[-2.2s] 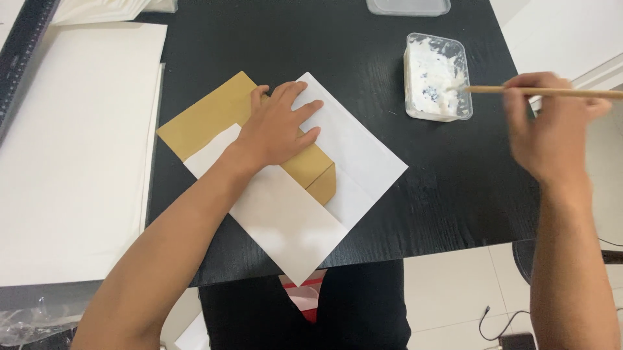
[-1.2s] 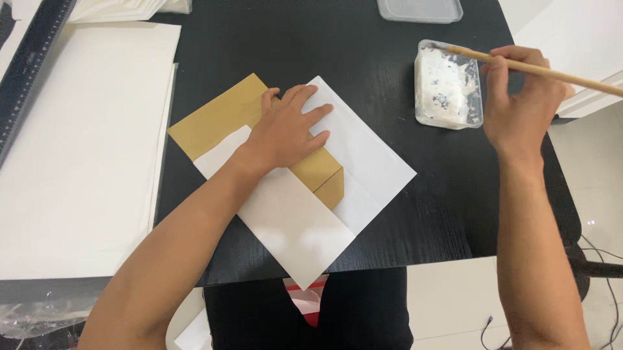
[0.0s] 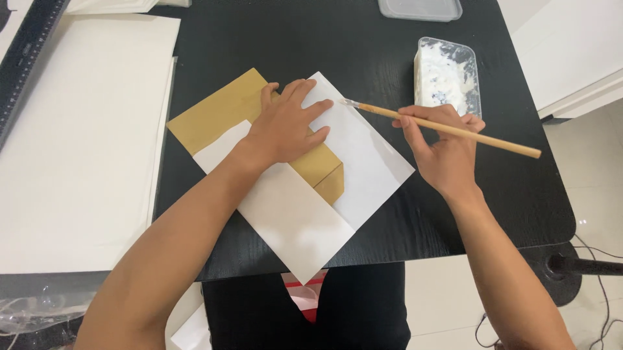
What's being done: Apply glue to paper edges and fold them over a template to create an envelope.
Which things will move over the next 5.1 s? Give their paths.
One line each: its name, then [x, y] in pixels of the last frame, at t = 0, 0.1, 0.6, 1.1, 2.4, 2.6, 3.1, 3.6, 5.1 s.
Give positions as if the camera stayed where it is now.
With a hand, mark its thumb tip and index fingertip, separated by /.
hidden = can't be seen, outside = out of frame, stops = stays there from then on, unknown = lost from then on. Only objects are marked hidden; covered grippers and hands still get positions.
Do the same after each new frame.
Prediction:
wooden-handled glue brush: [441, 127] [447, 137] [479, 181] [496, 208] [503, 183] [486, 182] [491, 209] [504, 137] [438, 115]
right hand: [400, 116]/[397, 115] [405, 125]/[402, 123] [436, 163]/[430, 158] [459, 192]/[451, 191] [473, 167]/[467, 159] [453, 165]/[449, 162] [458, 195]/[452, 191] [478, 131]/[476, 128] [400, 108]/[398, 107]

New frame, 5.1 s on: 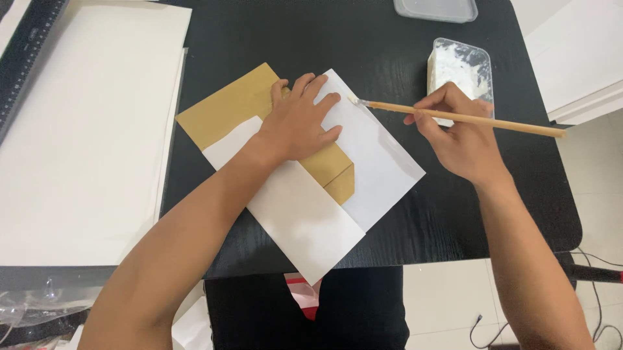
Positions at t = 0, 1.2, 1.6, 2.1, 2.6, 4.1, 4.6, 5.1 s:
wooden-handled glue brush: [458, 118] [581, 209] [543, 116] [463, 106] [562, 183] [523, 185] stops
left hand: [339, 127]/[337, 100] [337, 127]/[334, 102] [338, 127]/[334, 101] [338, 127]/[334, 101] [338, 127]/[333, 103] [252, 227]/[254, 212] [260, 224]/[258, 210] [255, 225]/[255, 214]
right hand: [418, 109]/[416, 108] [533, 193]/[529, 197] [452, 99]/[459, 105] [402, 93]/[409, 97] [466, 162]/[467, 166] [452, 230]/[443, 220] [418, 216]/[408, 184] [409, 155]/[430, 120]

